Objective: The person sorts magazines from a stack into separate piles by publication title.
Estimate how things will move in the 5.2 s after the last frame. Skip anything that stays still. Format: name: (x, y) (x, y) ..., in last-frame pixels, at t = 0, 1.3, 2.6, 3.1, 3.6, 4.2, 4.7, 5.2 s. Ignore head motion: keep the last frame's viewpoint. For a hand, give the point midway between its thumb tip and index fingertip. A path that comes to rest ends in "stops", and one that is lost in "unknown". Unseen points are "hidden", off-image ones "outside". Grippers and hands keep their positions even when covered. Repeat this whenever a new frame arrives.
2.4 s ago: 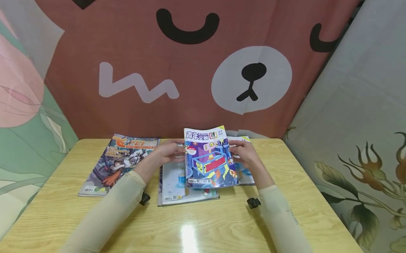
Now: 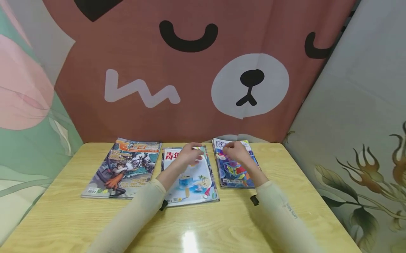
white magazine with blue popsicle cover: (189, 176) (188, 173) (190, 164) (211, 154) (232, 153) (238, 161) stops
left hand: (203, 149) (165, 157) (171, 153) (192, 144) (213, 147) (220, 155) (218, 153) (204, 149)
right hand: (225, 149) (208, 168) (213, 156) (234, 148) (253, 149) (258, 155) (257, 152) (241, 147)

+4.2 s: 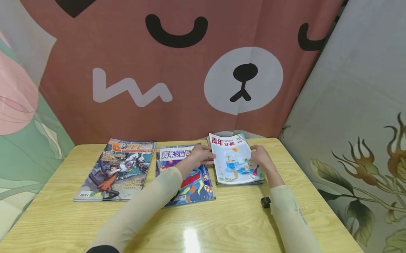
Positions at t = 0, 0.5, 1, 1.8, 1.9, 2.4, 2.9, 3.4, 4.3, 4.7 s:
purple illustrated magazine: (187, 176) (187, 176) (187, 176) (187, 176) (187, 176) (183, 174) (184, 173) (186, 172) (184, 162) (196, 153)
left hand: (215, 152) (213, 151) (199, 148) (163, 155) (161, 155) (163, 159) (161, 160) (167, 163) (164, 155) (175, 145)
right hand: (254, 151) (253, 149) (237, 144) (205, 161) (203, 162) (203, 166) (202, 169) (202, 168) (209, 155) (222, 146)

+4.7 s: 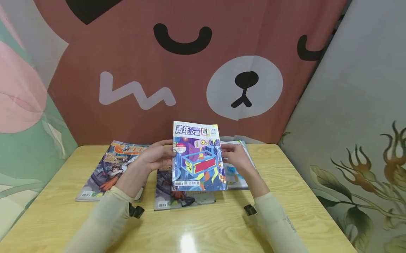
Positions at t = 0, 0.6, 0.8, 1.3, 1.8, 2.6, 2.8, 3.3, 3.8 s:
purple illustrated magazine: (198, 156) (232, 152) (235, 156) (235, 162) stops
left hand: (177, 147) (210, 146) (215, 149) (216, 154) (215, 153) (190, 152) (180, 154) (161, 158) unknown
right hand: (223, 150) (253, 145) (256, 149) (254, 153) (255, 153) (233, 145) (224, 148) (204, 161) unknown

